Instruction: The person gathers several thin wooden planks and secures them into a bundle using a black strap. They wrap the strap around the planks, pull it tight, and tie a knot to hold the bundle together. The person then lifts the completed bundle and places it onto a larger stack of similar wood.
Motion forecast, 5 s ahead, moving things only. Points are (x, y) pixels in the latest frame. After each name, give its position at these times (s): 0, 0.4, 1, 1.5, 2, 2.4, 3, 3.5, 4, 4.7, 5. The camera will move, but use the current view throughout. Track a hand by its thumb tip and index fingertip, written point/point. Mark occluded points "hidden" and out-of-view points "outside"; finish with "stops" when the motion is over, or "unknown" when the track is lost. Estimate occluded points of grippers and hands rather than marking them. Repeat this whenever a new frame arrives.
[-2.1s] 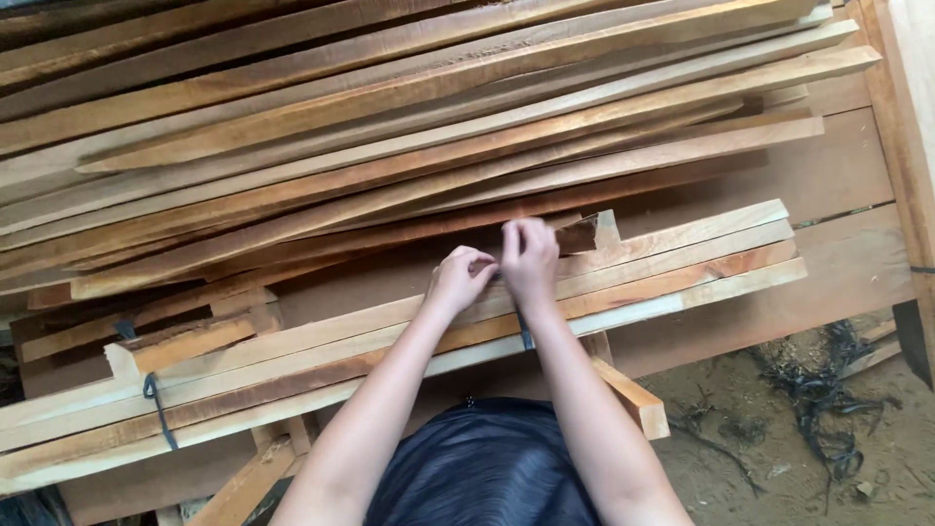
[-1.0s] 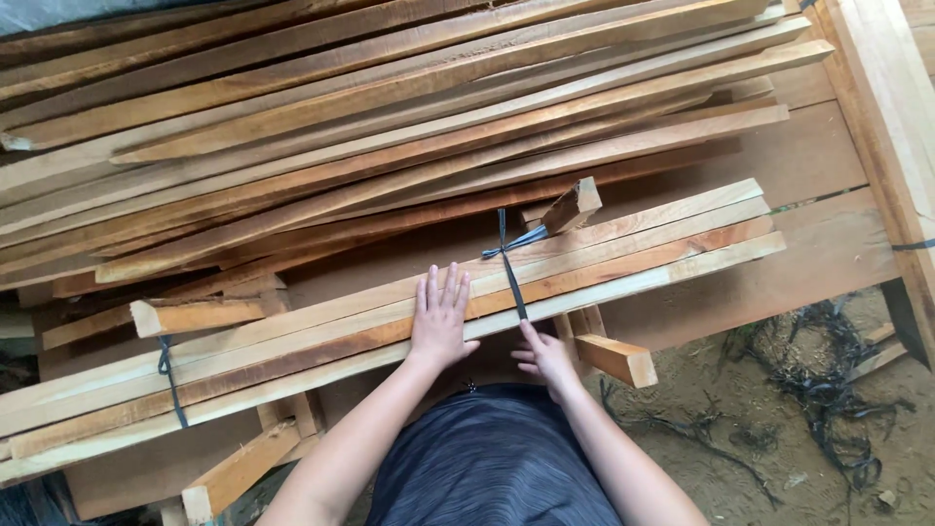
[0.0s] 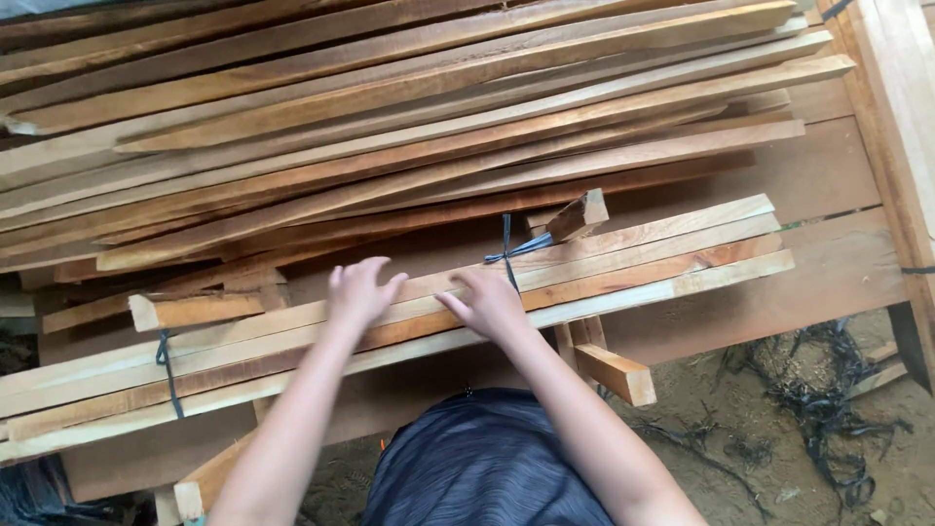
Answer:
bundle of wooden planks tied with black straps: (365, 324) (369, 329) (369, 322) (369, 344) (359, 361) (366, 365) (368, 364) (361, 372) stops
left hand: (404, 281)/(390, 263) (403, 304)/(378, 301) (399, 302)/(373, 295) (399, 349)/(362, 309) (390, 380)/(357, 334) (376, 379)/(371, 333) (382, 382)/(373, 336) (385, 384)/(375, 338) (389, 379)/(378, 336) (384, 383)/(375, 336) (383, 383)/(375, 338)
right hand: (444, 298)/(454, 283) (419, 321)/(450, 287) (419, 318)/(446, 282) (428, 354)/(445, 296) (446, 373)/(447, 319) (453, 374)/(451, 324) (450, 374)/(447, 320) (454, 384)/(444, 324) (449, 382)/(448, 330) stops

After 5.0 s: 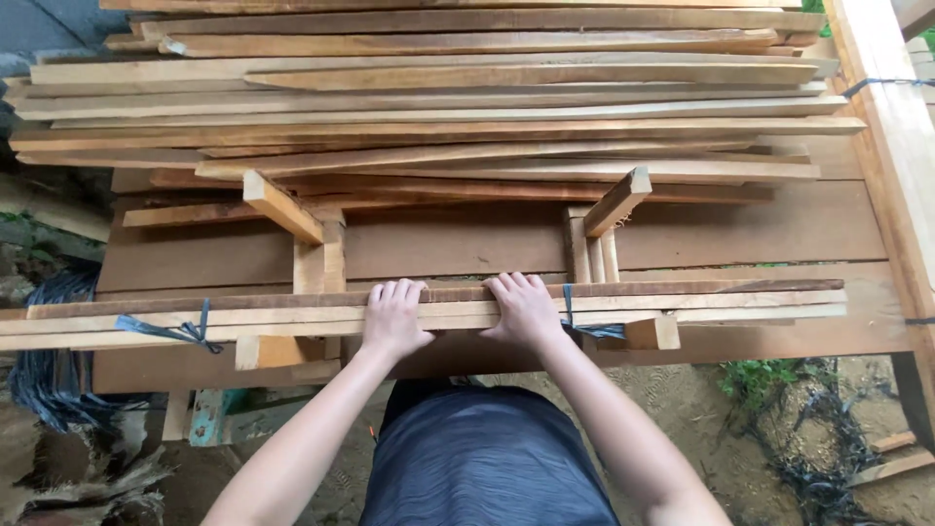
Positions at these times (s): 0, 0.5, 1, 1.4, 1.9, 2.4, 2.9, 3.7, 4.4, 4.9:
bundle of wooden planks tied with black straps: (402, 314) (414, 316) (434, 317) (439, 321) (392, 327) (374, 326) (383, 332) (402, 337) (400, 303) (407, 285)
left hand: (420, 333)/(422, 289) (564, 257)/(543, 273) (623, 277)/(585, 297) (616, 294)/(589, 308) (451, 357)/(458, 354) (289, 308)/(339, 312) (297, 312)/(349, 318) (318, 331)/(348, 333) (337, 319)/(372, 319) (356, 279)/(378, 300)
right hand: (480, 334)/(487, 284) (585, 322)/(575, 327) (617, 278)/(593, 295) (636, 282)/(584, 309) (533, 329)/(492, 349) (323, 330)/(358, 312) (308, 329)/(356, 318) (404, 304)/(436, 314) (409, 265)/(446, 292) (410, 257)/(448, 259)

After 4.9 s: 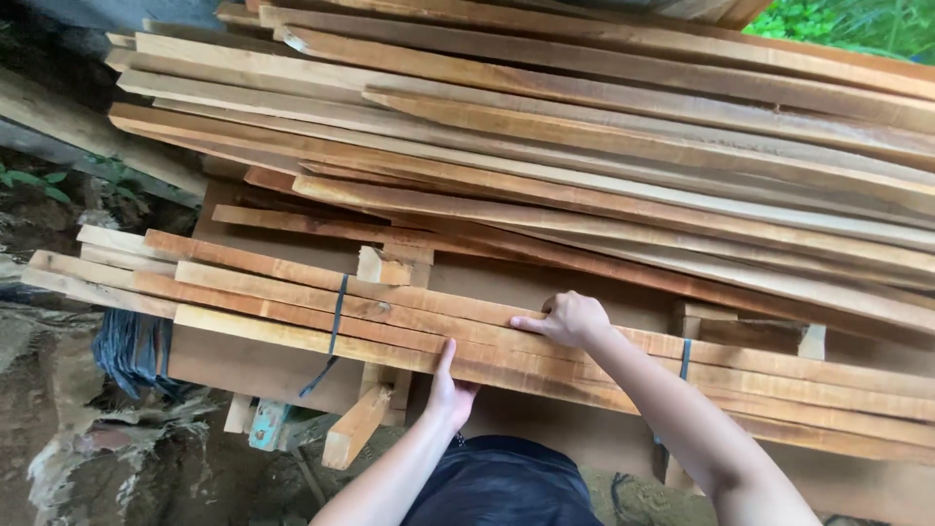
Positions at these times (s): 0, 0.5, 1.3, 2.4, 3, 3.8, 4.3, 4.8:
bundle of wooden planks tied with black straps: (497, 343) (497, 342) (499, 351) (504, 356) (502, 361) (498, 366) (502, 356) (496, 357)
left hand: (449, 330)/(459, 343) (475, 354)/(464, 366) (534, 369)/(510, 381) (647, 424)/(651, 357) (682, 377)/(656, 348) (509, 328)/(492, 313) (528, 336)/(493, 327) (512, 360)/(491, 327)
right hand: (513, 324)/(546, 326) (564, 335)/(553, 351) (665, 385)/(645, 379) (711, 408)/(654, 390) (675, 399)/(652, 396) (603, 410)/(594, 415) (558, 352)/(585, 344) (555, 362)/(574, 342)

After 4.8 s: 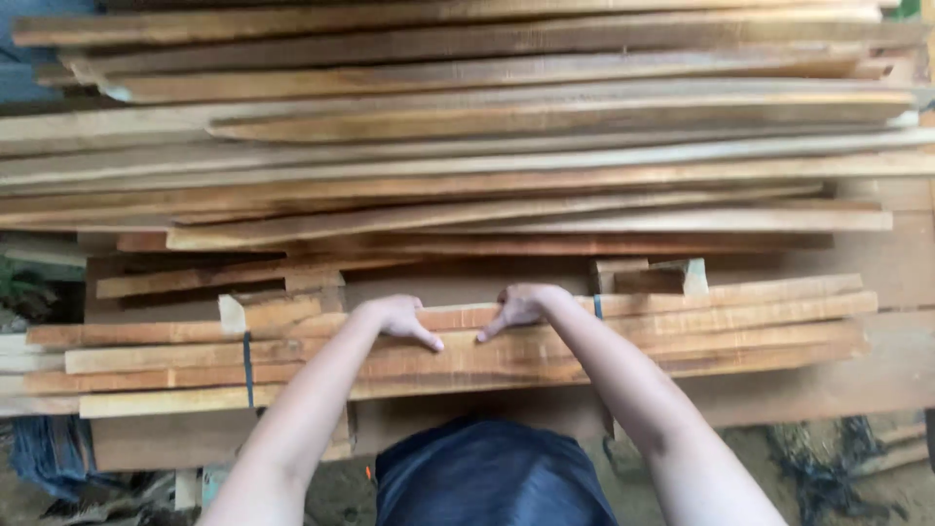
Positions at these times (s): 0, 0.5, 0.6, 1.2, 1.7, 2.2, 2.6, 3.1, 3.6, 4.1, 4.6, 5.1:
bundle of wooden planks tied with black straps: (431, 348) (435, 347) (436, 354) (430, 375) (433, 367) (418, 390) (419, 397) (416, 395) (420, 391) (420, 391) (415, 391) (423, 384)
left hand: (440, 348)/(420, 320) (444, 363)/(419, 319) (445, 376)/(418, 326) (418, 414)/(415, 367) (427, 410)/(421, 367) (595, 353)/(560, 364) (631, 382)/(587, 381) (627, 367)/(591, 366) (571, 408)/(577, 393) (315, 484)/(331, 472) (171, 438)/(225, 395) (210, 401)/(243, 379)
right hand: (480, 338)/(503, 313) (485, 362)/(507, 315) (487, 375)/(508, 325) (508, 413)/(508, 362) (498, 414)/(509, 365) (550, 423)/(547, 422) (647, 394)/(605, 385) (659, 373)/(603, 363) (586, 405)/(560, 407) (299, 399)/(319, 357) (199, 418)/(258, 392) (218, 393)/(259, 372)

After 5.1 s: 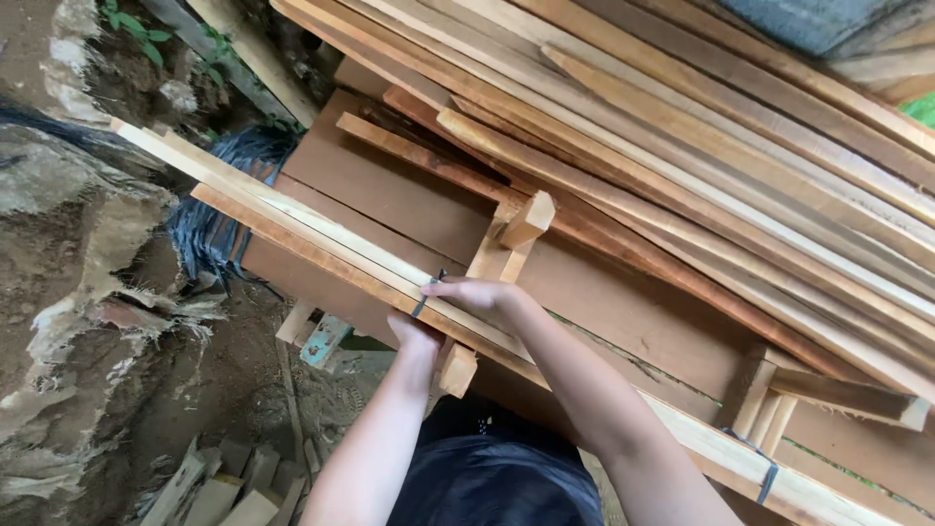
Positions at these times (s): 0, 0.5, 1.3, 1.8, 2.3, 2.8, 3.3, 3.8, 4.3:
bundle of wooden planks tied with black straps: (573, 380) (575, 385) (574, 383) (586, 377) (577, 399) (589, 379) (596, 360) (609, 363) (602, 384)
left hand: (390, 285)/(409, 282) (397, 299)/(408, 298) (570, 357)/(577, 367) (606, 351)/(572, 365) (611, 393)/(595, 391) (624, 390)/(599, 386) (598, 359)/(584, 360) (620, 415)/(599, 419) (641, 443)/(672, 378)
right hand: (426, 285)/(438, 286) (436, 292)/(442, 292) (628, 405)/(627, 411) (638, 392)/(631, 400) (617, 378)/(600, 388) (637, 358)/(629, 371) (651, 362)/(661, 364) (705, 408)/(685, 423) (766, 457)/(713, 439)

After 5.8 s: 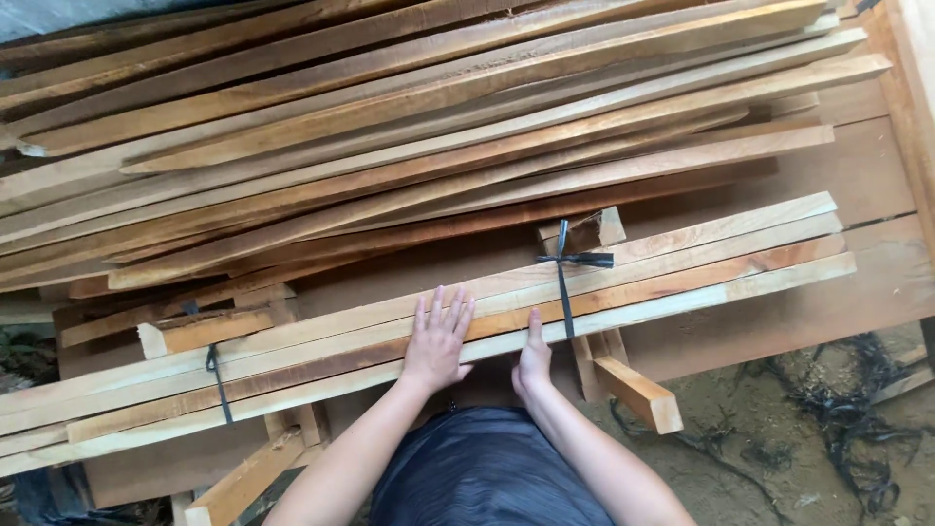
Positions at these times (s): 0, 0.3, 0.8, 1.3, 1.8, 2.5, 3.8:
left hand: (468, 364)/(472, 301) (469, 363)/(474, 299) (435, 364)/(435, 315) (422, 357)/(437, 322) (423, 365)/(434, 353) (159, 419)/(183, 429) (133, 418)/(189, 414)
right hand: (535, 304)/(532, 318) (529, 300)/(528, 328) (469, 356)/(469, 315) (480, 352)/(465, 313) (452, 362)/(457, 311) (145, 390)/(165, 341) (174, 393)/(166, 368)

